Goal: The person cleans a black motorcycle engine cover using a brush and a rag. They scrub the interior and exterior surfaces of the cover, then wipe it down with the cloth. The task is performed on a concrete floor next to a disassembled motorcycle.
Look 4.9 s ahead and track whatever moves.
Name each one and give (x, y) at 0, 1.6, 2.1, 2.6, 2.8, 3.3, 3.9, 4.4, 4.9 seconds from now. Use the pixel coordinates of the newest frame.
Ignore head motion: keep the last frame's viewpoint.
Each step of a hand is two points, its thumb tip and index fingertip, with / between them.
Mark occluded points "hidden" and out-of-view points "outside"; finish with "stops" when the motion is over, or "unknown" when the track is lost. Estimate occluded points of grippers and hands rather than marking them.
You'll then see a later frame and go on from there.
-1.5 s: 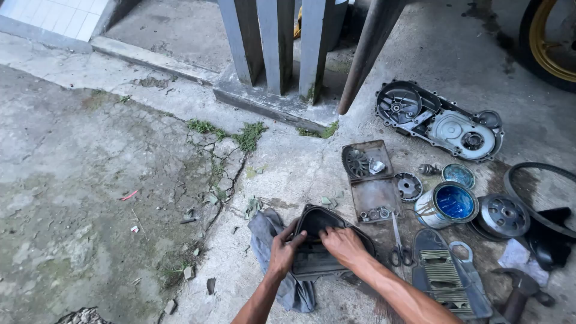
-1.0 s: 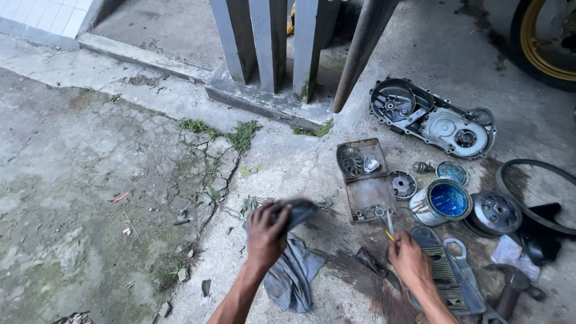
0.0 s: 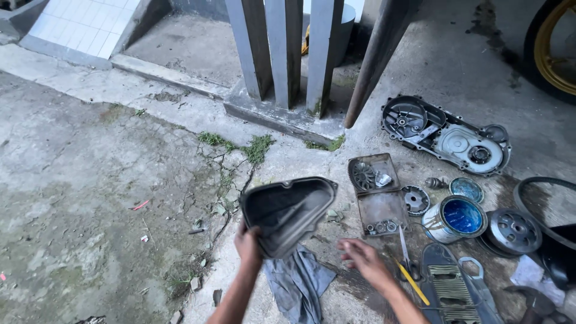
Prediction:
black plastic engine cover: (286, 214) (346, 241) (337, 227) (327, 214) (327, 214) (324, 217) (328, 219) (317, 219) (305, 240)
paintbrush with yellow band: hidden hidden outside outside outside outside outside (539, 318) (354, 212)
large flat double-ring wrench: (481, 293) (481, 293) (481, 293) (506, 299) (500, 302) (510, 314) (490, 306) stops
claw hammer: (535, 311) (535, 311) (535, 311) (535, 311) (535, 311) outside (529, 304) stops
left hand: (256, 234)/(245, 214) (321, 223)/(310, 222) unknown
right hand: (347, 246)/(338, 242) (466, 268)/(463, 261) outside outside outside outside outside outside (366, 206)/(363, 201)

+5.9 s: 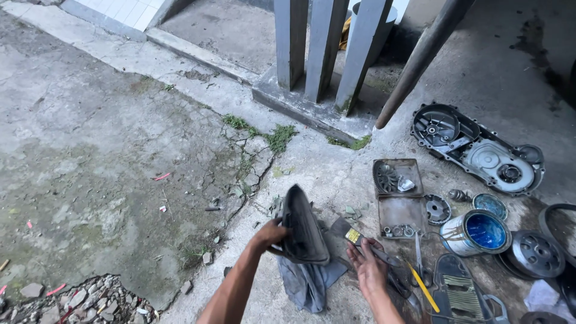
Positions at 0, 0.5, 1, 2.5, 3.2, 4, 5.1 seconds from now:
black plastic engine cover: (302, 229) (305, 229) (304, 226) (301, 230) (300, 230) (290, 227) (282, 226)
paintbrush with yellow band: (362, 241) (359, 244) (341, 227) (322, 223) (308, 238) (321, 217) (293, 231)
left hand: (291, 233)/(291, 225) (283, 225)/(287, 208) (280, 237)/(293, 210) (282, 248)/(288, 217) (284, 250)/(287, 218) (268, 233)/(264, 219) (255, 233)/(252, 222)
right hand: (363, 246)/(359, 242) (362, 246)/(364, 238) (339, 232)/(336, 225) (317, 223)/(317, 221) (308, 246)/(304, 243) (322, 218)/(323, 211) (294, 236)/(295, 232)

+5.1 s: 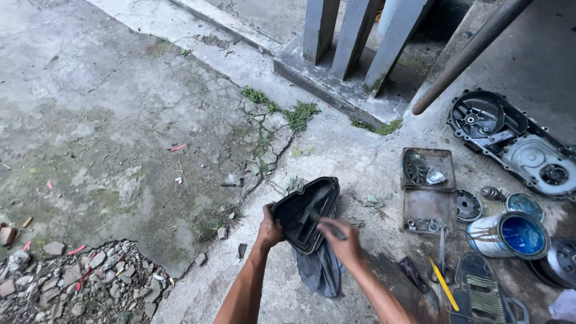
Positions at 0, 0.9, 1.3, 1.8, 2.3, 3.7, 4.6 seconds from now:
black plastic engine cover: (306, 213) (315, 225) (312, 222) (314, 223) (316, 215) (326, 249) (325, 218)
paintbrush with yellow band: (324, 224) (328, 238) (351, 217) (323, 239) (328, 222) (323, 238) (349, 210)
left hand: (278, 218)/(276, 206) (285, 222)/(282, 206) (287, 225)/(277, 217) (287, 222)/(277, 212) (304, 242)/(292, 233) (311, 209)/(290, 211) (310, 201)/(309, 196)
right hand: (320, 227)/(321, 222) (326, 245)/(322, 238) (349, 224)/(345, 217) (321, 245)/(316, 242) (330, 231)/(325, 226) (335, 241)/(320, 229) (346, 213)/(344, 204)

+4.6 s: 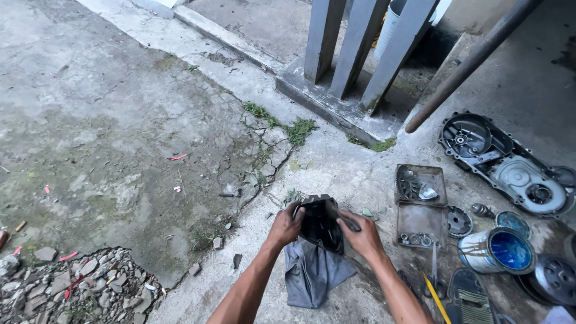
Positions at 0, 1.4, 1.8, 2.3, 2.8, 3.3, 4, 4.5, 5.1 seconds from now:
paintbrush with yellow band: (343, 219) (351, 222) (352, 226) (349, 238) (338, 245) (338, 245) (329, 235) (324, 231) (318, 239)
left hand: (306, 208)/(304, 204) (311, 206)/(313, 203) (307, 209)/(311, 204) (299, 219)/(306, 208) (296, 224)/(299, 211) (287, 225)/(289, 216) (286, 221)/(290, 219) (290, 226)/(293, 224) (286, 224)/(290, 224)
right hand: (340, 222)/(338, 213) (343, 223)/(342, 220) (346, 233)/(344, 231) (351, 243)/(345, 239) (335, 248)/(332, 240) (347, 251)/(334, 240) (328, 242)/(322, 235) (316, 236)/(312, 232) (319, 247)/(313, 241)

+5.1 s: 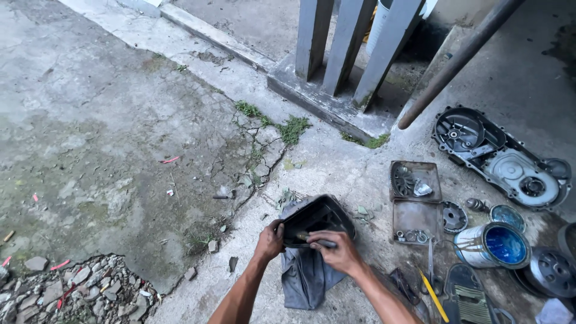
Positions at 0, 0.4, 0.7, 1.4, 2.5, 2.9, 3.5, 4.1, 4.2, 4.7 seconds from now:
black plastic engine cover: (317, 222) (315, 224) (320, 225) (323, 224) (325, 228) (331, 221) (329, 217) (341, 217) stops
paintbrush with yellow band: (313, 239) (328, 229) (330, 235) (342, 228) (341, 236) (365, 227) (336, 244) (339, 246) (344, 241) (342, 246)
left hand: (282, 225)/(286, 225) (285, 228)/(287, 226) (287, 230)/(288, 226) (294, 227)/(298, 223) (297, 227)/(300, 217) (302, 223)/(308, 213) (300, 226)/(304, 216) (307, 232)/(317, 223) stops
right hand: (315, 247)/(309, 241) (328, 234)/(324, 226) (332, 241)/(330, 235) (336, 233)/(334, 228) (338, 244)/(333, 241) (359, 230)/(355, 222) (333, 252)/(330, 246) (333, 255)/(328, 247) (350, 246)/(338, 237) (335, 252)/(331, 244)

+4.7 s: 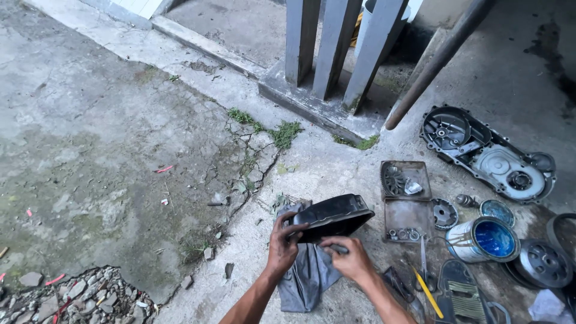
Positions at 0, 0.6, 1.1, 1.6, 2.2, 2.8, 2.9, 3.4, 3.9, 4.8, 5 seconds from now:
black plastic engine cover: (332, 218) (333, 219) (331, 217) (319, 220) (307, 234) (310, 232) (308, 229) (311, 226) (313, 232) (314, 228) (318, 227)
paintbrush with yellow band: (333, 247) (335, 246) (329, 251) (341, 251) (339, 251) (305, 269) (305, 269) (323, 226) (302, 262) (308, 258) (315, 257)
left hand: (297, 236)/(309, 227) (300, 236)/(312, 227) (299, 235)/(308, 226) (290, 241)/(289, 211) (281, 245)/(283, 253) (283, 249)/(284, 255) (285, 250)/(286, 253) (284, 238)/(291, 242) (280, 240)/(283, 242) (284, 238)/(288, 241) (287, 239)/(286, 232)
right hand: (326, 253)/(322, 245) (331, 255)/(325, 247) (321, 256)/(319, 246) (336, 258)/(332, 247) (332, 256)/(329, 248) (306, 277)/(298, 275) (312, 275)/(301, 269) (322, 228)/(320, 225) (305, 271)/(297, 269) (303, 265)/(302, 262) (323, 262)/(311, 258)

